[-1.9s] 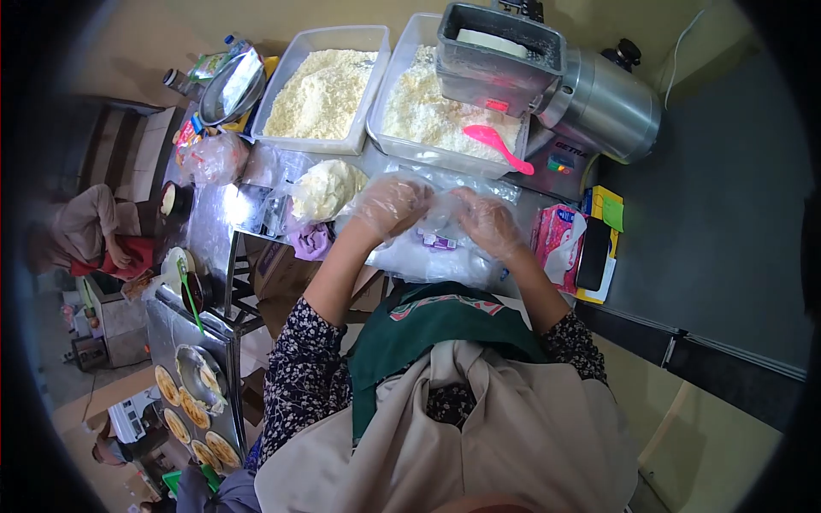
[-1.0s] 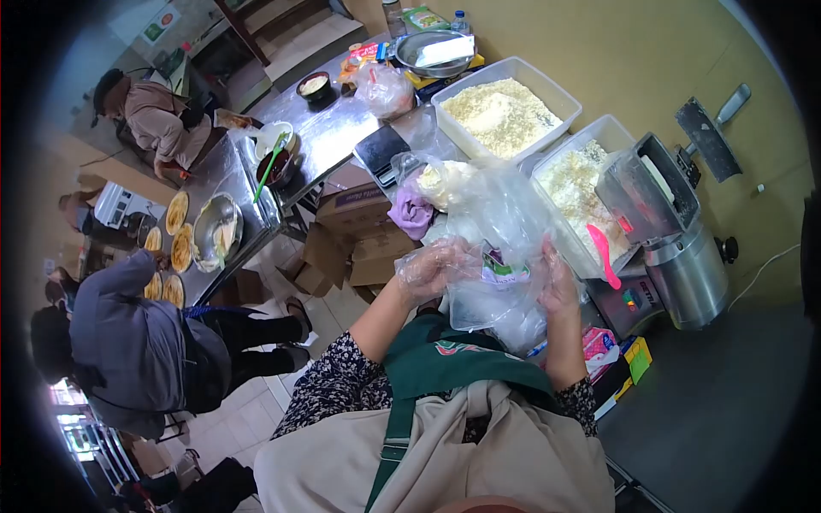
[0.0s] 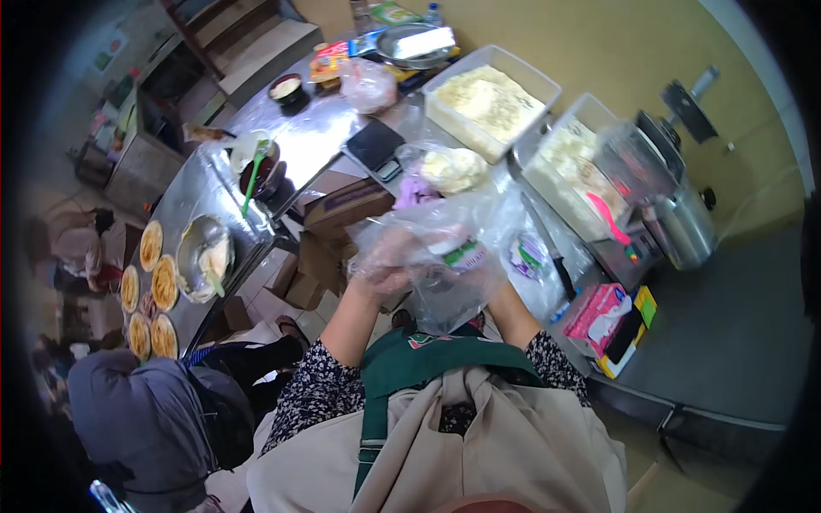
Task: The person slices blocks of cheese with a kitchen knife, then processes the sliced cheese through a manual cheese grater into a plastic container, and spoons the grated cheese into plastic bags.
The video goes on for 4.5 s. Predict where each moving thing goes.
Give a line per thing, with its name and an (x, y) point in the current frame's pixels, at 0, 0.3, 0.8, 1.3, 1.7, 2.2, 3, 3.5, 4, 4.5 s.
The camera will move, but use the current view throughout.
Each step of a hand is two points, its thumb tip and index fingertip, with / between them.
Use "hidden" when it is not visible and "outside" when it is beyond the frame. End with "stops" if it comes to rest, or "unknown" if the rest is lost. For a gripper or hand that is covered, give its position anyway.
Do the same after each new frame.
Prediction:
clear plastic cheese wrapper with purple-green label: (446, 256) (331, 222) (298, 265) (335, 251) (356, 252) (398, 184) (443, 185) (443, 203) (510, 242) (526, 255)
black-handled kitchen knife: (552, 250) (552, 250) (552, 250) (552, 250) (552, 250) (552, 250) (552, 250) (552, 250) (558, 257) (586, 279)
left hand: (432, 249)/(447, 230) (326, 251)/(334, 238) (275, 265)/(285, 232) (298, 232)/(317, 203) (341, 199)/(359, 194) (347, 216)/(349, 204) (353, 202)/(362, 201) (422, 223)/(425, 193) (479, 236)/(503, 229) (503, 242)/(510, 236)
right hand: (462, 235)/(448, 230) (454, 197)/(452, 176) (363, 208)/(365, 204) (393, 228)/(397, 218) (410, 233)/(408, 228) (454, 207)/(445, 204) (482, 232)/(476, 225) (484, 269)/(489, 263) (563, 269)/(565, 249) (594, 305)/(599, 278)

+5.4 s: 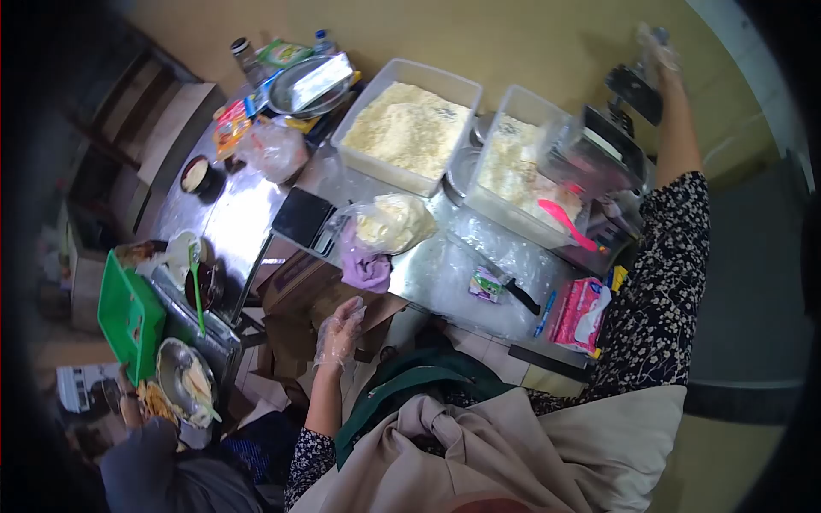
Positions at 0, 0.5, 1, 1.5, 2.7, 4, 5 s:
grater's hinged press lid with handle: (635, 92) (624, 147) (650, 156) hidden hidden hidden hidden
left hand: (360, 315)/(356, 299) (351, 297)/(349, 278) (603, 177)/(595, 133) (675, 117)/(663, 99) (656, 131)/(667, 117) (650, 143)/(663, 131) (648, 150)/(664, 136)
right hand: (646, 32)/(651, 40) (657, 83)/(647, 87) (637, 93)/(631, 85) (652, 99)/(647, 91) (632, 112)/(627, 101) (625, 124)/(623, 111) (644, 136)/(628, 116)

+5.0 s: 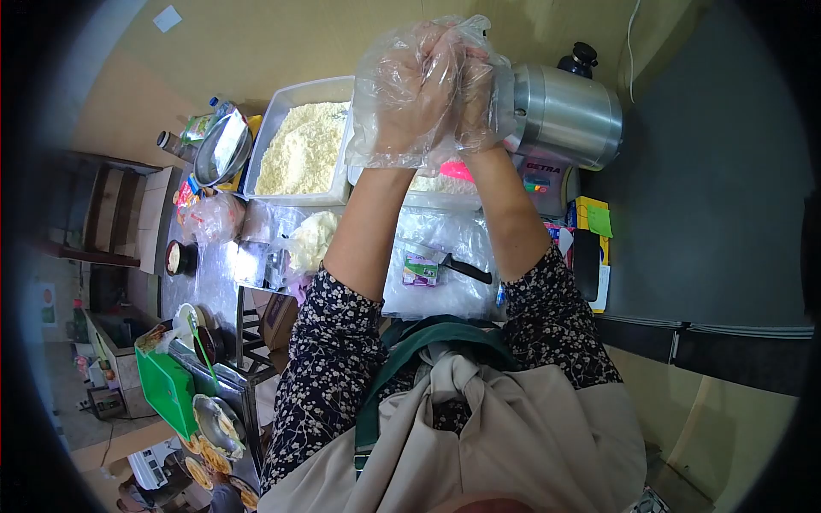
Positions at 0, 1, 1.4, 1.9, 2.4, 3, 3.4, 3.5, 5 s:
grater's hinged press lid with handle: hidden hidden hidden (489, 71) (492, 71) (477, 68) (412, 62) (408, 62) (386, 71)
left hand: (452, 67)/(462, 33) (455, 59)/(464, 42) (456, 63)/(466, 47) (456, 74)/(468, 50) (452, 69)/(471, 81) (453, 80)/(469, 92) (456, 86)/(462, 88) (452, 84)/(460, 91) (451, 93)/(444, 96)
right hand: (455, 48)/(426, 39) (454, 66)/(424, 49) (457, 64)/(419, 59) (459, 69)/(420, 62) (465, 72)/(440, 50) (462, 78)/(444, 57) (461, 82)/(442, 69) (459, 83)/(442, 67) (449, 103)/(435, 101)

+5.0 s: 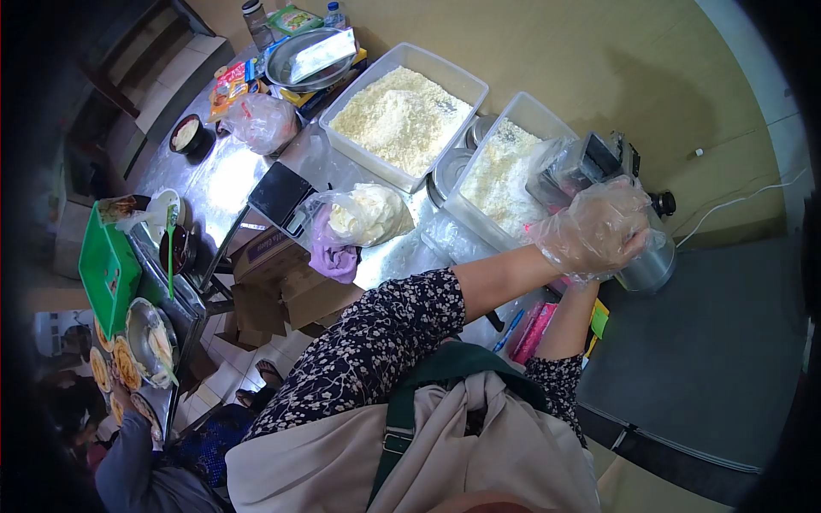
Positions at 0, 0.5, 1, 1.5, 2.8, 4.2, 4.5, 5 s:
grater's hinged press lid with handle: (600, 163) (600, 162) (600, 159) (607, 159) (663, 159) (657, 136) stops
clear plastic tub of white grated cheese: (513, 173) (513, 173) (513, 173) (513, 173) (513, 173) (514, 200) stops
pink plastic spoon: (527, 230) (527, 230) (527, 230) (527, 230) (527, 230) (552, 249) (527, 220) (539, 220)
left hand: (642, 234)/(636, 229) (642, 234)/(636, 231) (648, 234)/(655, 201) (315, 195)/(294, 177) (314, 192)/(309, 197) (459, 192)/(462, 170) stops
right hand: (621, 224)/(605, 207) (629, 231)/(613, 214) (640, 235)/(622, 218) (631, 215)/(613, 201) (718, 91)/(722, 83) (555, 273)/(556, 282) (523, 239)/(523, 245) (530, 239)/(531, 246)

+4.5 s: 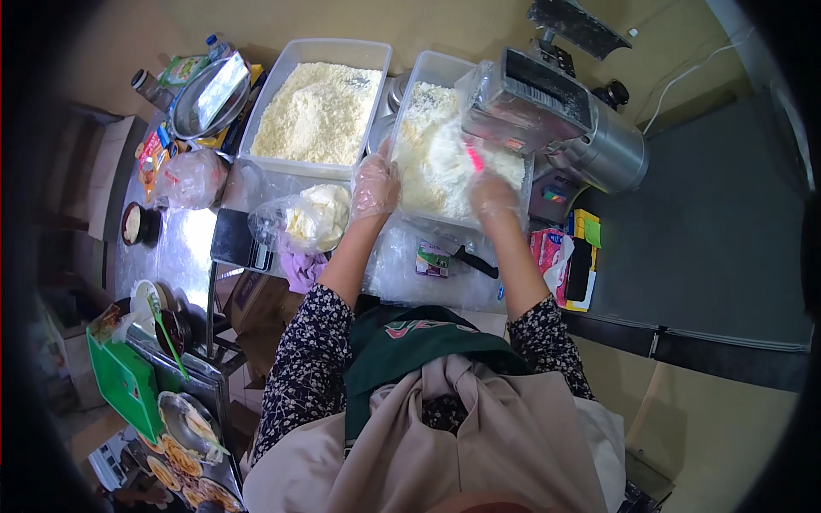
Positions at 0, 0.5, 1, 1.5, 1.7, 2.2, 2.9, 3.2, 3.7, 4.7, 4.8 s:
clear plastic tub of white grated cheese: (455, 147) (461, 147) (464, 136) (438, 127) (436, 131) (455, 146) (443, 153) stops
pink plastic spoon: (476, 160) (492, 153) (509, 174) (526, 197) (523, 186) (495, 146) (481, 183) stops
clear plastic bag of cheese pieces: (314, 217) (314, 217) (314, 217) (314, 217) (314, 217) (314, 217) (314, 217) (314, 217) (314, 217) (299, 226) (307, 223)
left hand: (394, 165)/(388, 140) (393, 166)/(389, 140) (393, 167)/(386, 145) (394, 167)/(386, 149) (390, 168)/(382, 150) (393, 167)/(386, 144) (378, 197)/(356, 174) (335, 241)/(325, 220) (313, 233)/(304, 208) (274, 250)/(263, 225) (271, 251)/(261, 226)
right hand: (480, 181)/(484, 186) (487, 177)/(492, 183) (523, 221)/(522, 193) (514, 211)/(515, 198) (516, 210)/(515, 199) (492, 198)/(497, 188) (440, 172)/(453, 160) (436, 168)/(441, 156) (477, 151)/(475, 141) (307, 223)/(292, 206) (339, 209)/(324, 189)

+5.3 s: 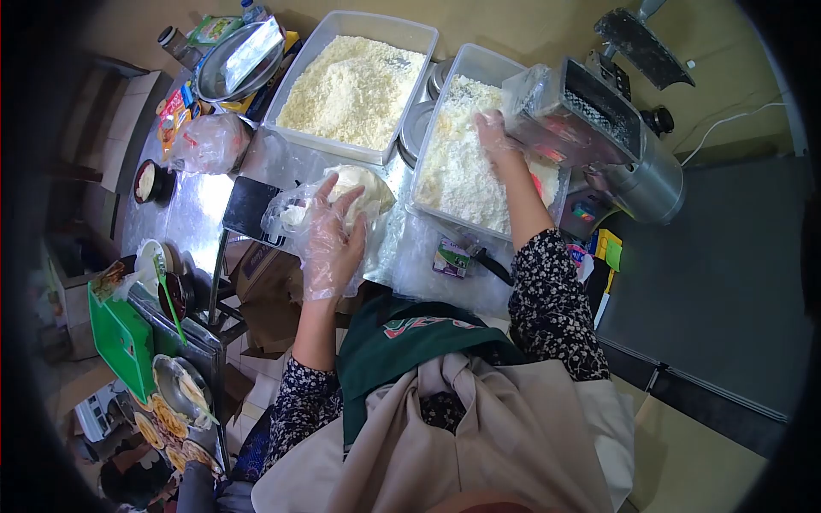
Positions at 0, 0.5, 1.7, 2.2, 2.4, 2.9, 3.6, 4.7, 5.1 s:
clear plastic bag of cheese pieces: (344, 199) (344, 199) (344, 199) (344, 199) (344, 199) (344, 199) (319, 213) (343, 198) (344, 198)
left hand: (360, 217)/(358, 192) (378, 221)/(379, 194) (358, 257)/(355, 230) (363, 251)/(359, 225) (367, 255)/(361, 230) (317, 238)/(308, 220) (315, 256)/(306, 237) (309, 209)/(312, 207) (308, 209)/(312, 210)
right hand: (478, 117)/(482, 120) (499, 165)/(492, 146) (458, 137)/(469, 127) (456, 142)/(467, 131) (444, 141)/(457, 124) (507, 151)/(502, 137) (293, 169)/(292, 170) (485, 157)/(486, 147) (499, 150)/(504, 138)

